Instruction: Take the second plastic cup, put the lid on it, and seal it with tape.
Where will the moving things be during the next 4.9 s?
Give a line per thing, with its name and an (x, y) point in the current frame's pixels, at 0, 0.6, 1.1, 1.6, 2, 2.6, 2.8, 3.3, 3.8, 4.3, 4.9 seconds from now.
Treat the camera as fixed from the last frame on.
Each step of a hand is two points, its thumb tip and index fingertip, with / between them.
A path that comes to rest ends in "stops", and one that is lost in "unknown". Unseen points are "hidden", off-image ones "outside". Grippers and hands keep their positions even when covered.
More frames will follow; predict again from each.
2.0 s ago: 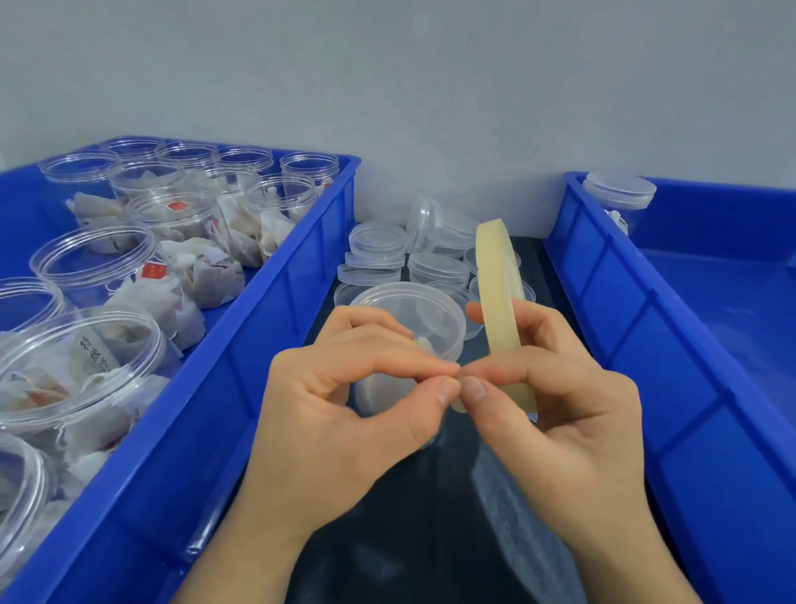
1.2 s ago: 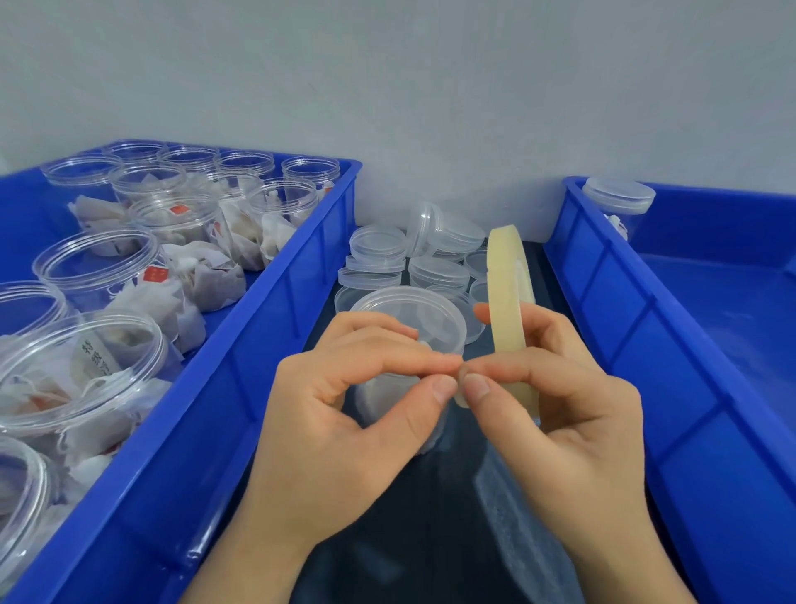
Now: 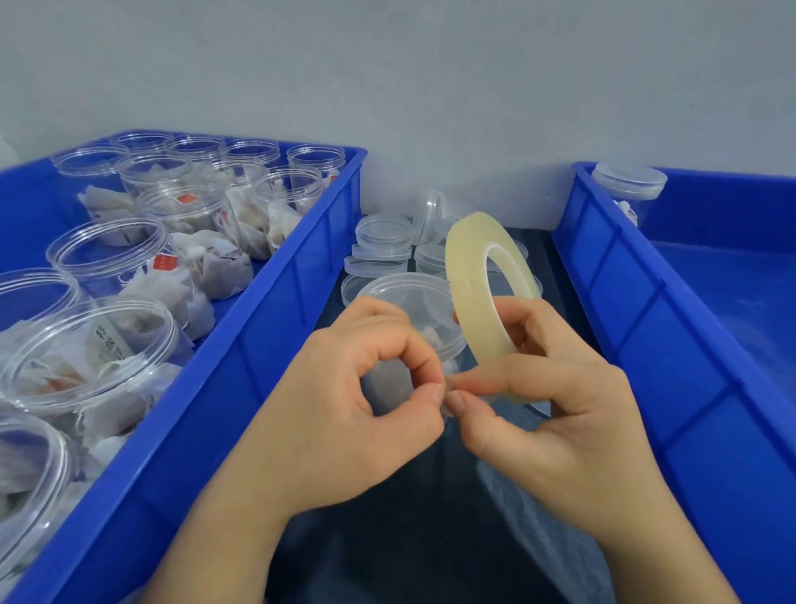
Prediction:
roll of clear yellowish tape: (493, 299) (494, 321) (491, 310) (539, 343) (523, 332) (521, 330) (524, 352) (520, 360) (522, 361) (513, 356) (521, 344)
clear plastic cup of tea bags with lid: (405, 345) (410, 356) (414, 363) (414, 365) (428, 405) (429, 404) (420, 400) (403, 411) (419, 416) (414, 390) (400, 411)
left hand: (448, 399)/(446, 392) (456, 390)/(450, 396) (453, 353)/(466, 336) (469, 409)/(433, 293) (445, 371)/(426, 319) (476, 382)/(419, 320) (472, 377)/(412, 320) (423, 372)/(390, 324) (442, 373)/(404, 305) (446, 387)/(407, 283) (441, 392)/(396, 317)
right hand: (446, 402)/(422, 390) (462, 401)/(451, 403) (483, 371)/(456, 368) (487, 396)/(493, 412) (488, 399)/(472, 399) (460, 363)/(468, 368) (477, 383)/(466, 370) (506, 388)/(469, 344) (494, 383)/(482, 333) (489, 373)/(472, 321) (496, 376)/(485, 336)

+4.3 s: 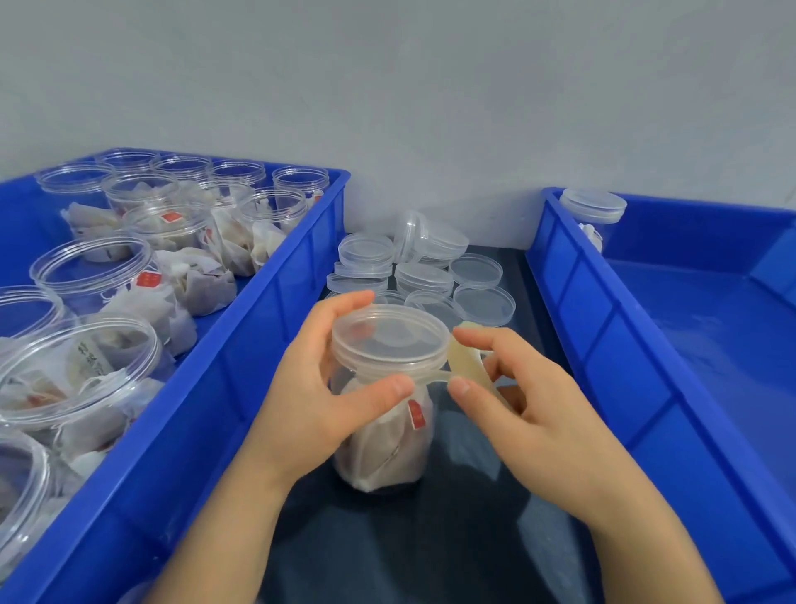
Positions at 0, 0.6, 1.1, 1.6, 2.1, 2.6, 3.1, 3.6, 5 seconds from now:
roll of clear yellowish tape: (478, 367) (483, 356) (482, 375) (472, 363) (475, 355) (488, 357) (470, 382) (474, 357) (475, 363)
clear plastic cup of tea bags with lid: (387, 400) (373, 419) (399, 426) (385, 401) (381, 426) (394, 391) (377, 380) (369, 414) (379, 408)
left hand: (415, 396)/(382, 300) (410, 401)/(371, 331) (438, 434)/(401, 325) (444, 404)/(369, 297) (414, 411)/(370, 298) (414, 394)/(361, 292) (422, 400)/(337, 269) (417, 429)/(369, 301) (410, 392)/(358, 300)
right hand: (454, 383)/(442, 335) (458, 385)/(453, 349) (467, 395)/(458, 358) (441, 384)/(447, 342) (456, 383)/(458, 353) (445, 381)/(446, 325) (431, 432)/(436, 328) (434, 390)/(444, 359) (448, 390)/(449, 341)

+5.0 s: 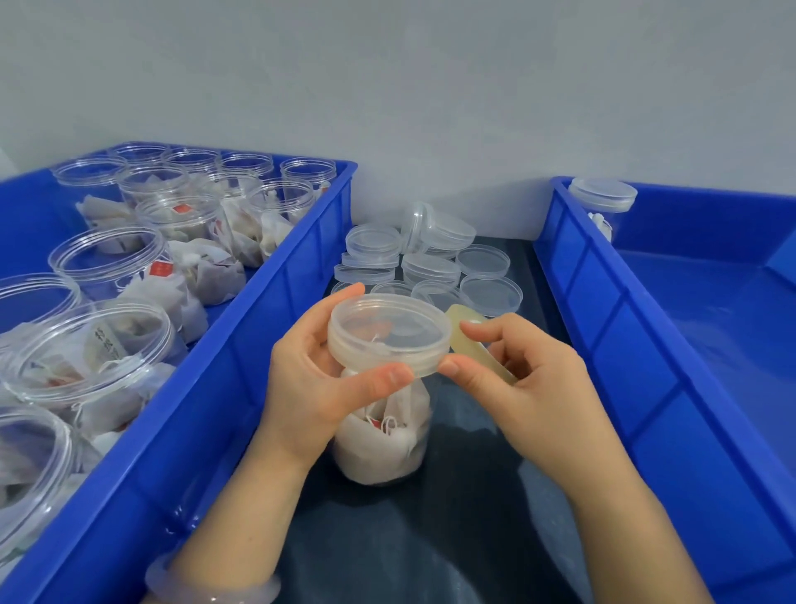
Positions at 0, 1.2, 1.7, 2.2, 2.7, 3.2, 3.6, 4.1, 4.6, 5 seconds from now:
roll of clear yellowish tape: (480, 346) (488, 340) (496, 353) (477, 349) (480, 353) (484, 356) (494, 391) (438, 373) (476, 354) (492, 346)
clear plastic cup of tea bags with lid: (386, 391) (372, 373) (398, 395) (386, 361) (369, 368) (385, 383) (374, 375) (353, 370) (367, 389) (373, 397)
left hand: (415, 373)/(365, 287) (413, 369)/(354, 289) (428, 389)/(390, 299) (434, 377)/(366, 270) (424, 394)/(355, 275) (419, 401)/(368, 283) (400, 357)/(349, 285) (364, 319)/(304, 274) (388, 349)/(346, 287) (383, 360)/(359, 290)
right hand: (453, 371)/(455, 327) (444, 361)/(448, 324) (467, 370)/(462, 333) (451, 383)/(437, 314) (426, 399)/(440, 315) (434, 380)/(451, 305) (521, 375)/(460, 333) (452, 429)/(427, 355) (453, 366)/(447, 313) (449, 354)/(466, 311)

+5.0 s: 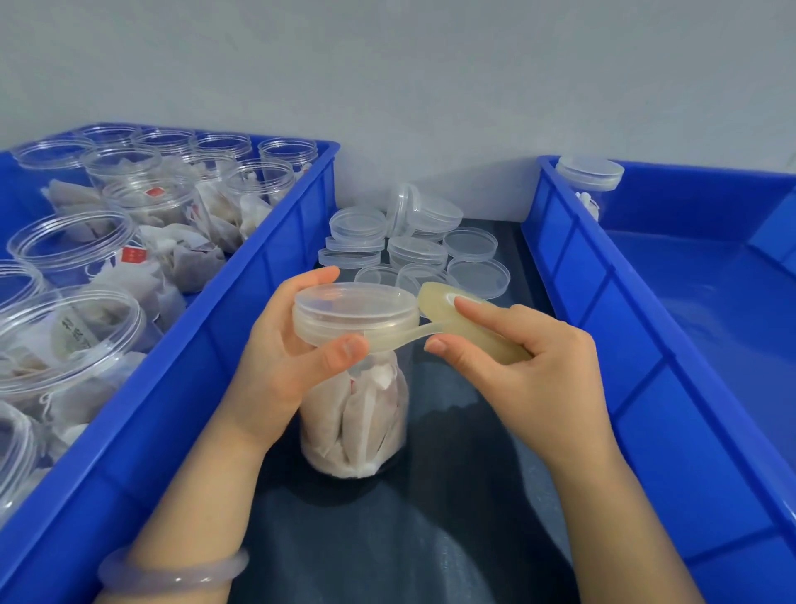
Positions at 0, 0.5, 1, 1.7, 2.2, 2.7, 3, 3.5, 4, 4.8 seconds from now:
roll of clear yellowish tape: (474, 324) (473, 340) (460, 336) (496, 339) (478, 370) stops
clear plastic cup of tea bags with lid: (354, 380) (358, 382) (357, 349) (338, 367) (369, 355) (385, 350) (359, 333) (359, 332) (358, 329) (370, 333)
left hand: (362, 341)/(340, 271) (382, 360)/(351, 277) (405, 362)/(334, 259) (335, 340)/(310, 256) (370, 367)/(358, 294) (393, 338)/(380, 288) (385, 326)/(351, 273) (382, 329)/(354, 275) (374, 328)/(347, 275) (391, 348)/(369, 278)
right hand: (431, 333)/(450, 291) (437, 339)/(441, 312) (458, 381)/(428, 300) (439, 357)/(457, 301) (442, 363)/(452, 277) (445, 338)/(460, 340) (436, 330)/(444, 339) (450, 327)/(445, 320) (478, 305)/(464, 279) (454, 314)/(461, 300)

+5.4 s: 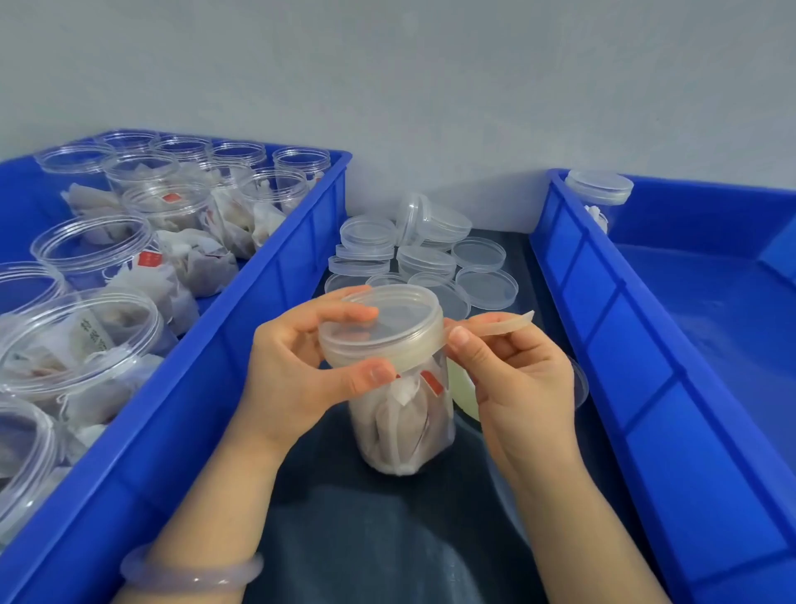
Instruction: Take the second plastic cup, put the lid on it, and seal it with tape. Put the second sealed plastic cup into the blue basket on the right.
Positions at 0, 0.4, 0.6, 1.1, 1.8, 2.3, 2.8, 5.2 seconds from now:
clear plastic cup of tea bags with lid: (394, 380) (382, 392) (376, 390) (383, 395) (407, 385) (398, 385) (387, 390) (662, 212)
left hand: (393, 376)/(385, 315) (382, 368)/(365, 286) (360, 356)/(348, 273) (346, 356)/(360, 290) (356, 301)/(394, 294) (314, 302)/(400, 291) (331, 304)/(384, 291) (612, 180)/(611, 169)
right hand: (455, 338)/(454, 332) (440, 347)/(455, 319) (478, 334)/(464, 332) (443, 350)/(445, 332) (465, 332)/(462, 300) (523, 317)/(456, 277) (450, 315)/(448, 281) (619, 223)/(667, 175)

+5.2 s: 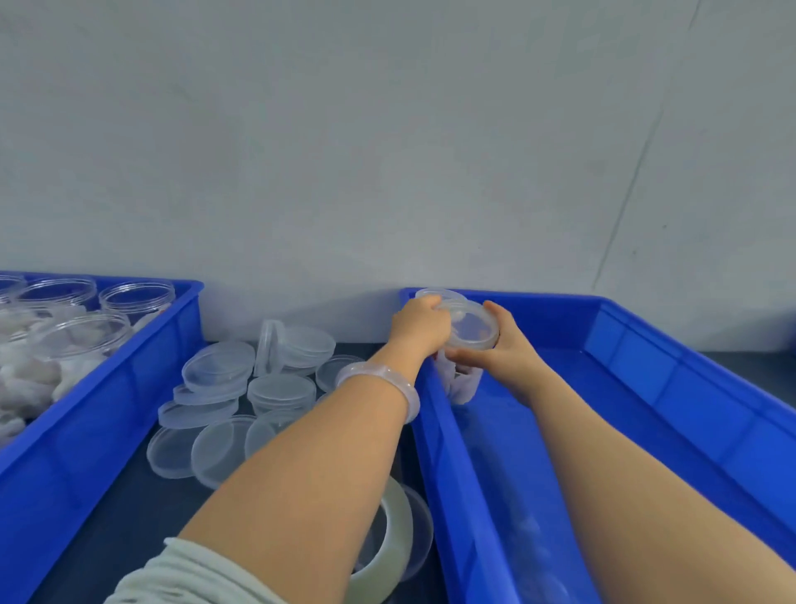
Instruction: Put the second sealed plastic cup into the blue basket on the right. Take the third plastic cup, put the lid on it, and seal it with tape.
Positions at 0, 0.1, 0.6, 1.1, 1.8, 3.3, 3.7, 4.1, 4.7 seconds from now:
clear plastic cup of tea bags with lid: (464, 351) (461, 362) (451, 362) (397, 376) stops
clear plastic cup of tea bags: outside outside outside outside outside (203, 548) (201, 550) (210, 560) (210, 562)
round translucent plastic lid: hidden hidden hidden hidden hidden (227, 436) (188, 476) (181, 480) (177, 487)
left hand: (435, 313)/(438, 299) (432, 328)/(450, 326) (371, 327)/(375, 301) outside outside (107, 492)/(186, 440) (114, 483)/(187, 430) (108, 482)/(208, 453) (110, 478)/(202, 467)
right hand: (446, 351)/(483, 302) (443, 352)/(481, 312) (431, 342)/(473, 298) outside (8, 250)/outside (266, 397)/(241, 410) (166, 463)/(158, 426) (94, 545)/(123, 449) (75, 542)/(140, 445)

